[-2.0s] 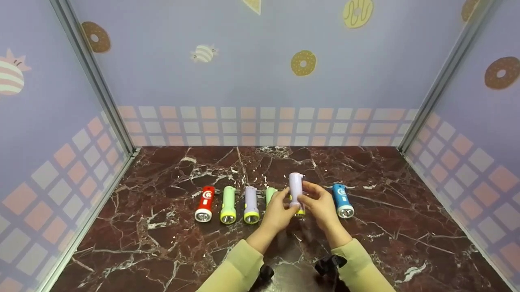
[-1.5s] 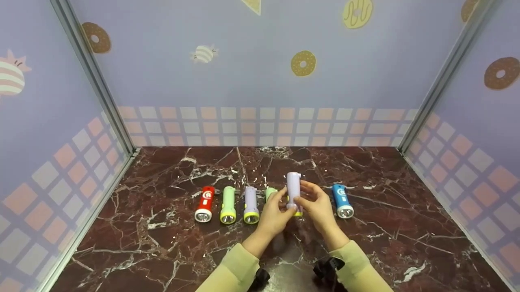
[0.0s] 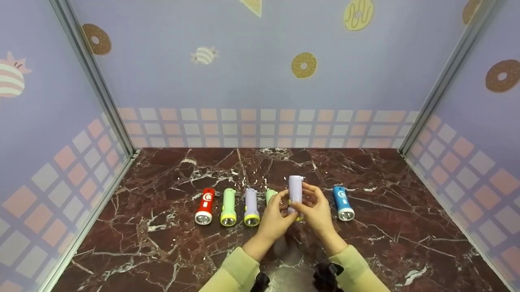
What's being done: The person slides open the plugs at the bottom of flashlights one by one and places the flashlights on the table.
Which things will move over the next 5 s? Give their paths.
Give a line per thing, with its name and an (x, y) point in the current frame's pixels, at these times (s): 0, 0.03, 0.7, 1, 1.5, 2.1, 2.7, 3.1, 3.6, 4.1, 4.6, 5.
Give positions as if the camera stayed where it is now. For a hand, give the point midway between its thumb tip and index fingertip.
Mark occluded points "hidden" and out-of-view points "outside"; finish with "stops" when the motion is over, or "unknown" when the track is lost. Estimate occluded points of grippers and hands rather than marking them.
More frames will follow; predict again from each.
lavender flashlight with yellow rim: (296, 196) (296, 196) (292, 200) (288, 202) (284, 207) stops
left hand: (290, 198) (290, 199) (284, 193) (280, 189) (278, 186) (280, 189) stops
right hand: (294, 190) (294, 190) (291, 192) (287, 195) (282, 199) stops

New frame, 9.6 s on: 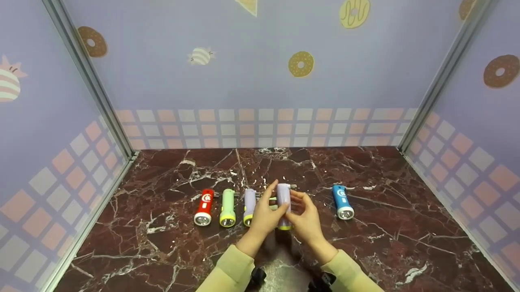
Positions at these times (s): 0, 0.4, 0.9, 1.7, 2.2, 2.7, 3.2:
lavender flashlight with yellow rim: (284, 207) (282, 206) (279, 204) (276, 203) (282, 199) (289, 198) (294, 200)
right hand: (283, 198) (281, 198) (282, 197) (279, 201) (284, 198) (291, 196) (296, 196)

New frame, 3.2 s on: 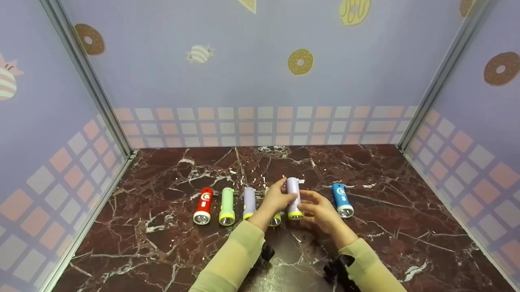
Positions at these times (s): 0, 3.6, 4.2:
right hand: (295, 195) (302, 198) (317, 186)

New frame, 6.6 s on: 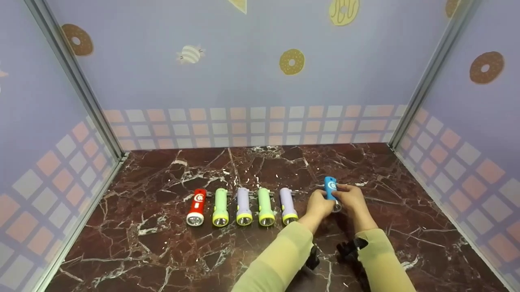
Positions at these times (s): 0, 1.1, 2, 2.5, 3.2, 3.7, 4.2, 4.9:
blue flashlight with white rim: (332, 193) (316, 185) (298, 190) (298, 192) (295, 195) (293, 196) (285, 202) (281, 205)
left hand: (326, 194) (312, 187) (293, 196) (293, 199) (290, 202) (284, 195) (275, 183) (276, 186)
right hand: (332, 186) (316, 177) (297, 183) (297, 184) (295, 187) (292, 188) (284, 193) (281, 197)

